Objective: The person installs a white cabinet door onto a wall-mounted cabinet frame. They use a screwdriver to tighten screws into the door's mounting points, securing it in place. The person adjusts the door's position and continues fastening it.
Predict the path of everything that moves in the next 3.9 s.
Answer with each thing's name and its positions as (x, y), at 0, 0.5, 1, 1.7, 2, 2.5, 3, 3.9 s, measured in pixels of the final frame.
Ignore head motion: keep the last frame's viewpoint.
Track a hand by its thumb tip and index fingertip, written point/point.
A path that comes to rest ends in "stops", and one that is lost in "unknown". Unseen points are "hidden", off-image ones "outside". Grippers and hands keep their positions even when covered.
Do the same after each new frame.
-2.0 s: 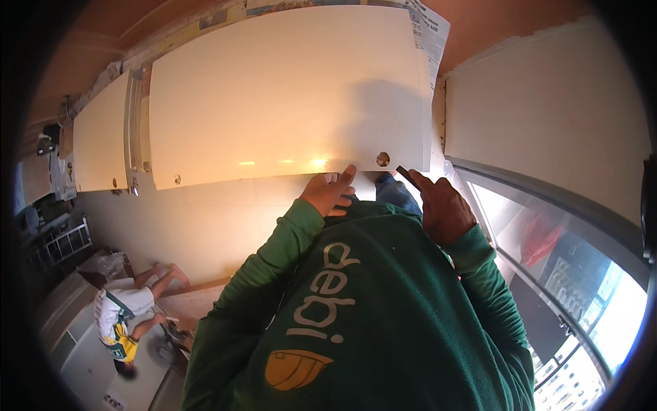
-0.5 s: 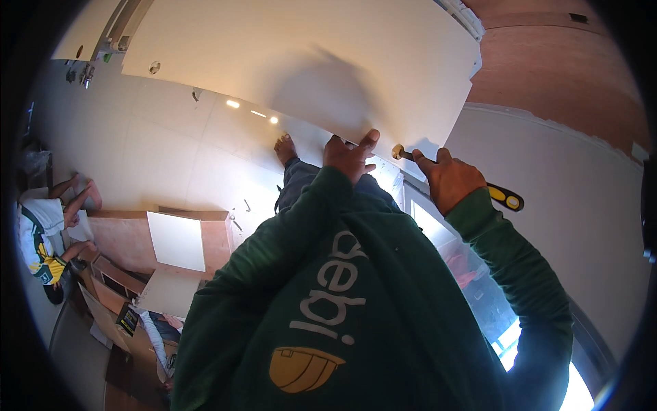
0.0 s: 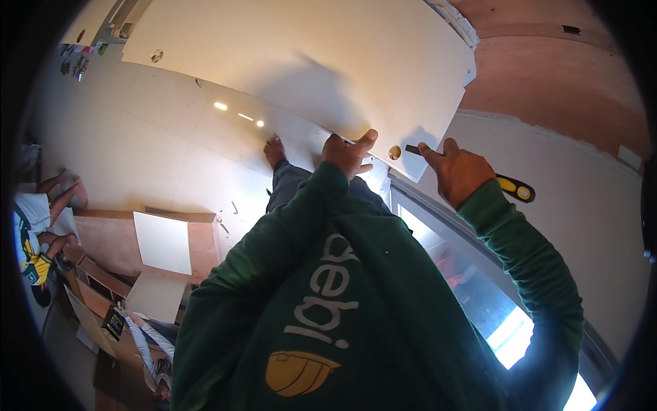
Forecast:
chisel with black and yellow handle: (469, 172) (433, 186) (440, 207) (430, 212) (422, 217) (419, 220) (416, 220) (424, 216)
left hand: (375, 133)/(362, 133) (374, 134)/(359, 133) (374, 141)/(357, 134) (370, 150)/(354, 155) (368, 146)/(357, 148) (369, 150)/(359, 149) (376, 159)/(370, 157) (382, 169)/(375, 160)
right hand: (441, 167)/(429, 145) (417, 176)/(407, 162) (419, 176)/(405, 171) (421, 181)/(402, 174) (410, 181)/(391, 176) (409, 187)/(404, 173) (401, 188)/(394, 171) (404, 186)/(396, 171)

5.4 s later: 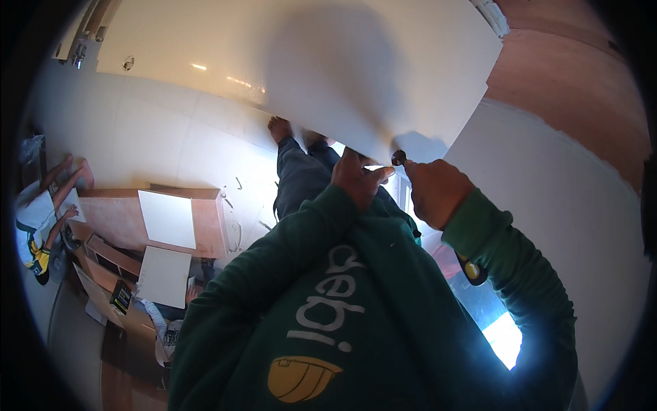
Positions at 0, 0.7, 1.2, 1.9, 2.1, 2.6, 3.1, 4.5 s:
chisel with black and yellow handle: (439, 220) (417, 235) (380, 244) (375, 237) (379, 239) (386, 240) (370, 238) (385, 241)
left hand: (388, 170)/(375, 151) (368, 161)/(414, 131) (367, 163)/(415, 140) (369, 163)/(406, 143) stops
right hand: (418, 190)/(418, 181) (418, 197)/(401, 179) (397, 211)/(386, 190) (387, 202)/(387, 187) (388, 199)/(386, 191) (395, 198)/(396, 184) (376, 197)/(371, 197) (393, 200)/(392, 185)

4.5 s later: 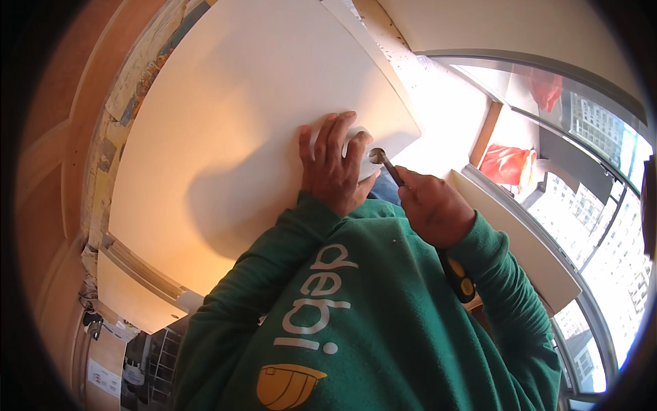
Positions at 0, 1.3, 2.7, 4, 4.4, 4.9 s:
chisel with black and yellow handle: (426, 226) (380, 238) (368, 237) (378, 247) (373, 246) (377, 238)
left hand: (371, 172)/(367, 139) (372, 169)/(364, 136) (366, 171)/(363, 139) (355, 178)/(359, 146) (355, 178)/(360, 146) (366, 172)/(363, 143)
right hand: (403, 193)/(395, 175) (362, 198)/(350, 193) (370, 185)/(348, 193) (372, 202)/(372, 180) (369, 207)/(370, 188) (370, 204)/(377, 184)

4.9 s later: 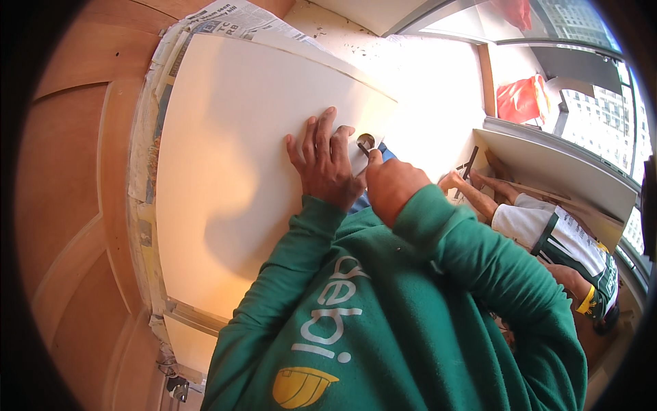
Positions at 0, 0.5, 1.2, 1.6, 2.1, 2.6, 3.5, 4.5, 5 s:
left hand: (367, 154)/(347, 129) (363, 159)/(348, 131) (352, 149)/(349, 133) (361, 162)/(349, 133) stops
right hand: (381, 180)/(382, 161) (381, 169)/(377, 167) (369, 187)/(377, 180) (382, 177)/(377, 171) (384, 170)/(377, 164) (377, 176)/(377, 170) (381, 171)/(378, 167) (387, 165)/(381, 157) (382, 173)/(376, 167)

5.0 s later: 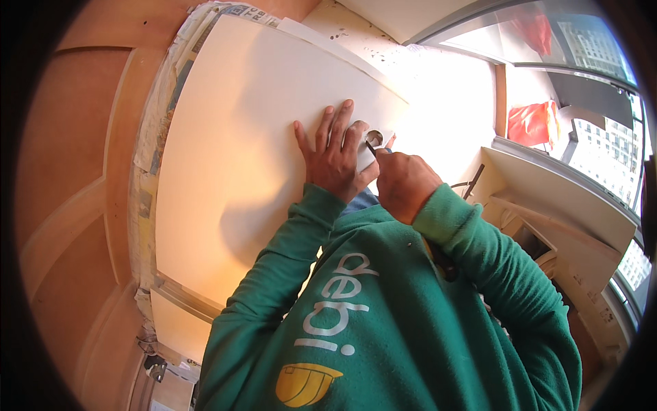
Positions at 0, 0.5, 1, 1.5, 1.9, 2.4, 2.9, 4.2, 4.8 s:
chisel with black and yellow handle: (411, 211) (436, 195) (438, 192) (442, 189) (438, 196) (438, 197) (439, 196) (441, 193) (461, 178)
right hand: (387, 174)/(382, 167) (414, 171)/(395, 148) (418, 172)/(399, 146) (414, 167)/(398, 142) (403, 170)/(395, 155) (405, 174)/(400, 157) (402, 164)/(401, 154) (408, 169)/(406, 157) (406, 152)/(397, 148)

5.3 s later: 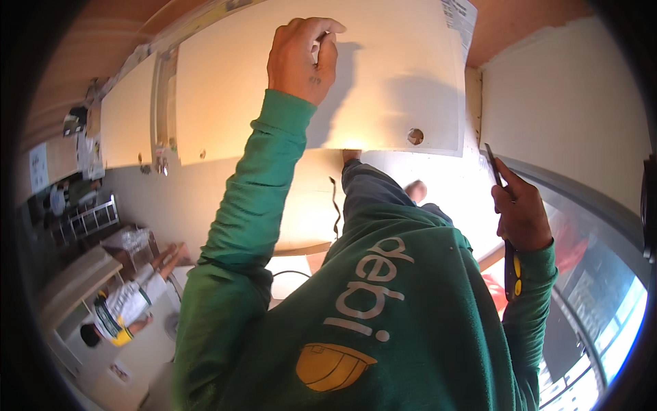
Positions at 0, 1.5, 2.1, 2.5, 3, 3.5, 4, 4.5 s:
chisel with black and yellow handle: (508, 222) (510, 182) (496, 137) (514, 136) (534, 121) (473, 127) (469, 123) (466, 119)
left hand: (334, 38)/(337, 31) (427, 164)/(422, 145) (399, 138)/(398, 137) (404, 139)/(401, 139) (480, 168)/(481, 161) (407, 155)/(394, 136) (404, 155)/(395, 136) (399, 146)/(400, 142)
right hand: (501, 191)/(496, 163) (494, 168)/(490, 141) (482, 131)/(473, 116) (502, 133)/(492, 116) (520, 121)/(505, 101) (446, 140)/(449, 134) (442, 137)/(446, 130) (444, 128)/(445, 128)

